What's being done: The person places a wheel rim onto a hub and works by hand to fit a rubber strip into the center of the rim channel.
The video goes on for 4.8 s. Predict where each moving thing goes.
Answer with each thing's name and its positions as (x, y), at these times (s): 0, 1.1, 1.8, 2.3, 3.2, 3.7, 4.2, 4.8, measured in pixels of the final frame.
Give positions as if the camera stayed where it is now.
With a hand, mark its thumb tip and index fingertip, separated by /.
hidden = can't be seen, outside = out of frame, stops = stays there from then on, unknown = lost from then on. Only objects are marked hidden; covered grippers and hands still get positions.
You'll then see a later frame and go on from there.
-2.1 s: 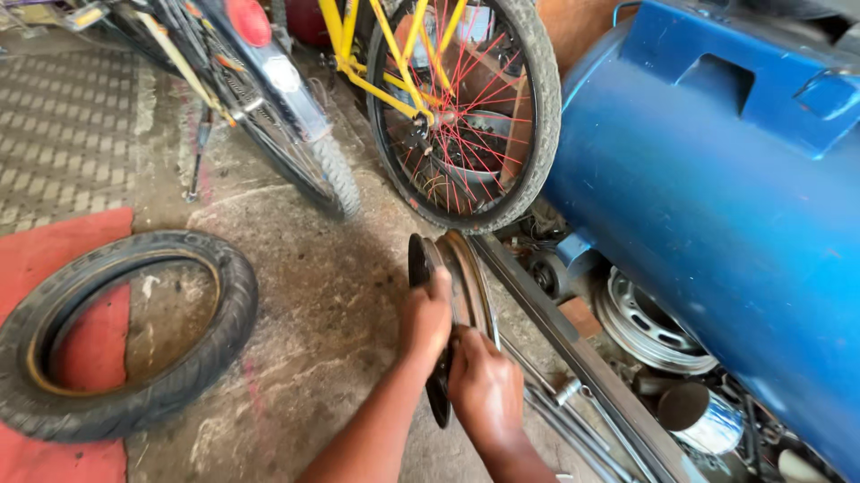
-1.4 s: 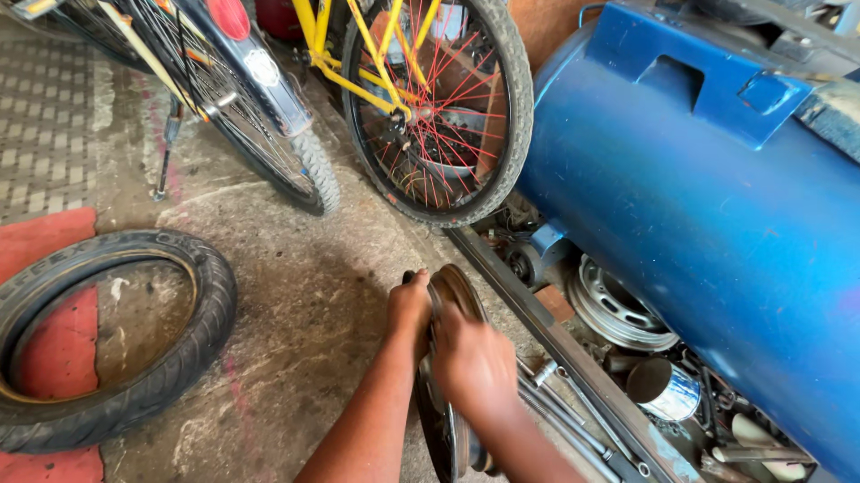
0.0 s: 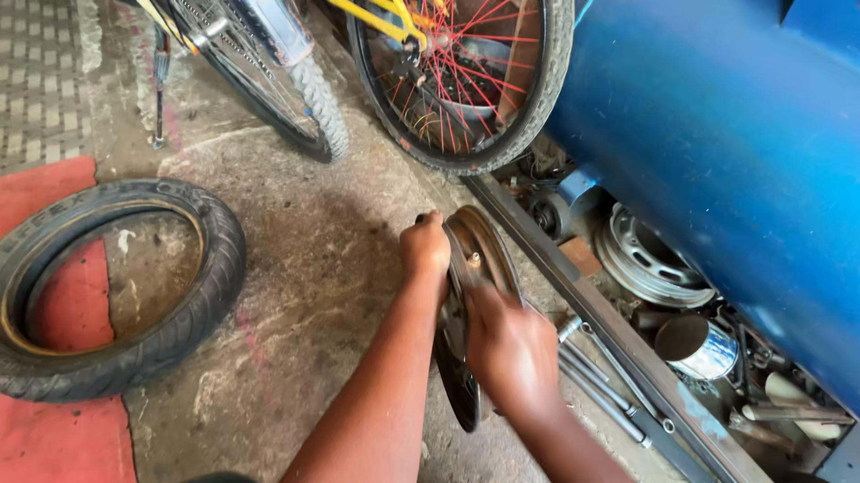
rusty metal wheel rim: (470, 315) (470, 316) (477, 296) (474, 290) (484, 288) (481, 286) (484, 297) (486, 303)
small dark strip: hidden (608, 256) (553, 245) (558, 243) (518, 207) (552, 248) (514, 209) hidden
left hand: (436, 212)/(436, 236) (501, 254)/(488, 208) (500, 227)/(509, 209) (491, 209)/(486, 219) (500, 201)/(515, 200) (483, 201)/(495, 206) (492, 207)/(504, 206) (480, 242)/(452, 237)
right hand: (476, 303)/(474, 301) (610, 268)/(599, 275) (553, 255)/(549, 241) (552, 253)/(563, 249) (524, 225)/(532, 220) (536, 246)/(548, 241) (514, 226)/(522, 215) (510, 235)/(528, 225)

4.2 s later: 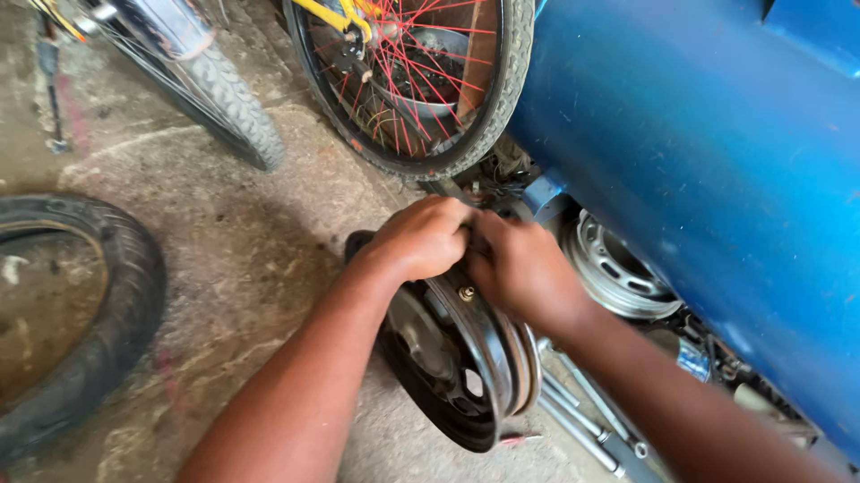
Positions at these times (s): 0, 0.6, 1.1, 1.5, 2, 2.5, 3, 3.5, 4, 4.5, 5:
rusty metal wheel rim: (446, 335) (448, 342) (450, 349) (439, 342) (438, 341) (444, 352) (442, 350) (426, 339) (410, 303) (412, 314) (415, 315)
left hand: (454, 231)/(468, 228) (440, 273)/(409, 265) (446, 265)/(414, 260) (441, 270)/(413, 256) (439, 273)/(427, 259) (451, 281)/(444, 260) (445, 272)/(439, 260) (427, 272)/(418, 254) (412, 262)/(406, 264) (425, 285)/(431, 280) (413, 287)/(428, 274)
right hand: (478, 256)/(487, 242) (474, 269)/(495, 256) (506, 314)/(526, 310) (466, 262)/(474, 244) (452, 247)/(461, 227) (465, 269)/(482, 256) (485, 301)/(499, 286) (449, 257)/(459, 242) (456, 303)/(472, 308) (463, 295)/(477, 300) (454, 277)/(467, 255)

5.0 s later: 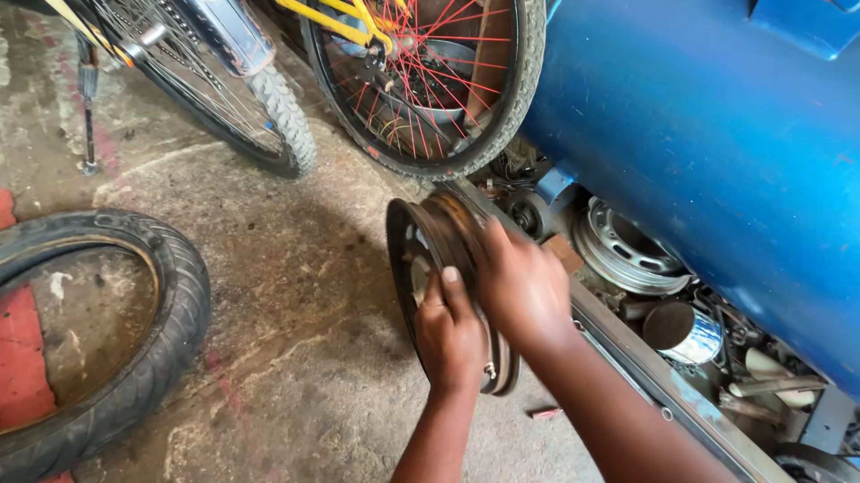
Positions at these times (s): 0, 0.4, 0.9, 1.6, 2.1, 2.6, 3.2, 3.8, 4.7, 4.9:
rusty metal wheel rim: (451, 294) (445, 293) (446, 295) (452, 298) (453, 295) (454, 306) (455, 325) (459, 308) stops
left hand: (451, 267)/(458, 257) (451, 262)/(458, 257) (452, 267)/(458, 256) (458, 276)/(466, 274) (454, 270)/(459, 264) (468, 302)/(471, 290) (445, 245)/(440, 238) (452, 242)/(443, 256) (465, 262)/(464, 263) (461, 267)/(459, 271)
right hand: (483, 258)/(492, 237) (499, 308)/(503, 304) (502, 288)/(502, 286) (487, 244)/(488, 228) (493, 255)/(491, 235) (469, 217)/(477, 203) (467, 242)/(482, 229) (527, 289)/(536, 291) (478, 223)/(490, 211) (508, 296)/(515, 286)

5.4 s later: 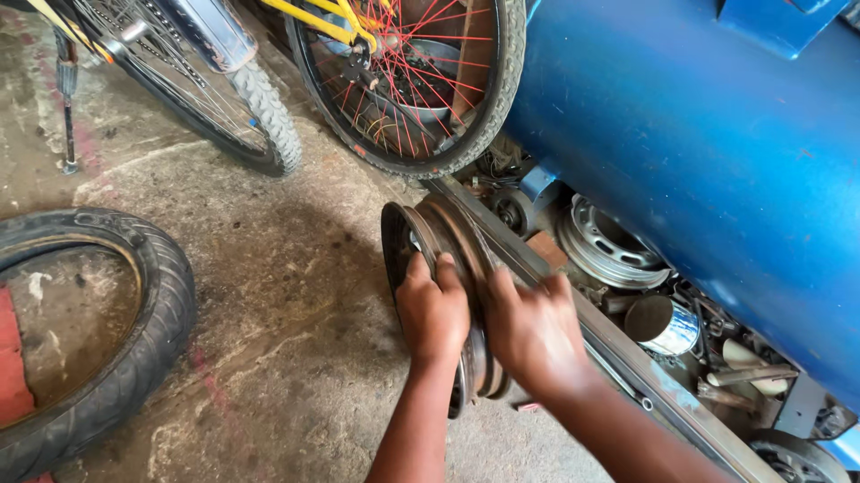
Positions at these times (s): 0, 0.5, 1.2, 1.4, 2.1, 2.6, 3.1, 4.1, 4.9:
rusty metal wheel rim: (446, 303) (445, 306) (459, 300) (454, 300) (447, 301) (454, 300) (461, 294) (453, 303) (456, 282)
left hand: (444, 255)/(443, 257) (449, 258)/(445, 261) (459, 253)/(456, 257) (455, 252)/(451, 255) (453, 259)/(445, 257) (456, 259)/(451, 256) (460, 253)/(457, 254) (446, 240)/(426, 249) (462, 244)/(460, 254)
right hand: (487, 285)/(497, 261) (500, 290)/(513, 276) (475, 215)/(487, 207) (493, 275)/(509, 271) (483, 253)/(498, 247) (483, 250)/(498, 223) (490, 233)/(506, 224) (560, 309)/(563, 312) (473, 218)/(488, 211)

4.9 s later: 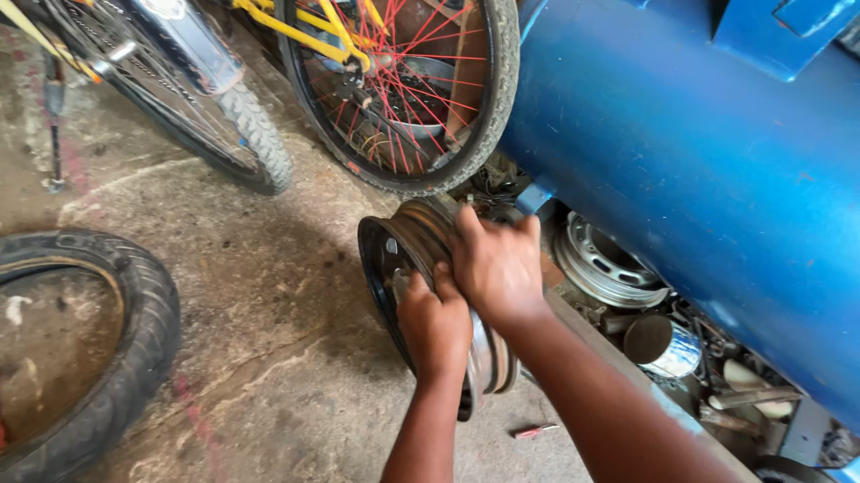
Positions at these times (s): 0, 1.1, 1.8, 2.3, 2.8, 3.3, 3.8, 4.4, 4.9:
small dark strip: hidden (495, 303) (483, 320) (476, 330) (476, 343) hidden hidden hidden hidden
left hand: (442, 269)/(442, 278) (394, 232)/(391, 243) (407, 239)/(399, 245) (408, 227)/(388, 233) (412, 233)/(389, 229) (415, 236)/(394, 234) (416, 232)/(402, 235) stops
right hand: (452, 242)/(467, 236) (485, 303)/(494, 299) (442, 235)/(448, 229) (469, 315)/(481, 313) (471, 333)/(475, 327) (473, 318)/(478, 327) (474, 311)/(487, 325) (457, 239)/(460, 229) (455, 239)/(461, 227)

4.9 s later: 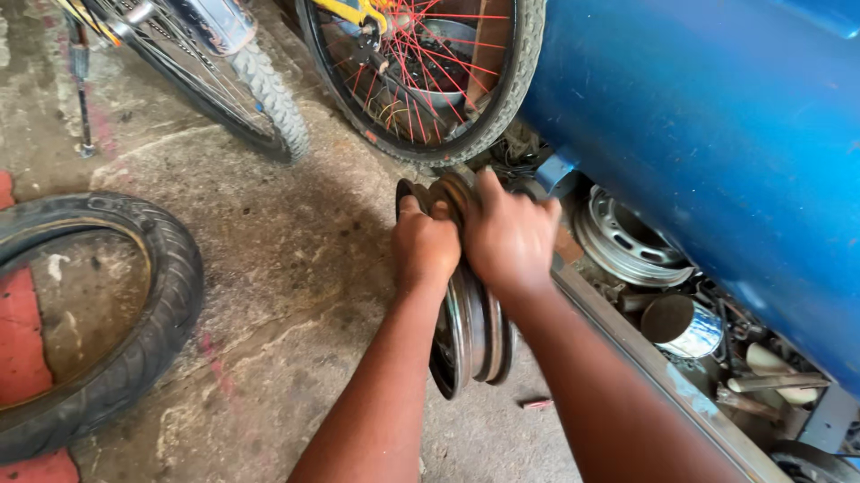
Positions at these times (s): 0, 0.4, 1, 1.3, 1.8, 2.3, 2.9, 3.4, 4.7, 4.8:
rusty metal wheel rim: (454, 284) (453, 281) (461, 285) (457, 277) (450, 275) (453, 274) (479, 304) (461, 307) (453, 287) (452, 293)
small dark strip: hidden hidden hidden hidden (477, 266) (517, 333) (499, 205) (593, 223) hidden hidden
left hand: (441, 202)/(426, 205) (444, 199)/(425, 200) (446, 201)/(429, 206) (440, 196)/(421, 197) (433, 189)/(417, 194) (438, 193)/(416, 198) (476, 239)/(463, 246) (446, 229)/(444, 234) (452, 229)/(444, 233) (440, 219)/(406, 213)
right hand: (479, 206)/(486, 194) (496, 252)/(504, 252) (486, 213)/(496, 196) (517, 341)/(525, 345) (471, 280)/(479, 270) (512, 339)/(519, 334) (495, 207)/(503, 202) (571, 219)/(570, 230) (469, 202)/(477, 192) (471, 213)/(479, 198)

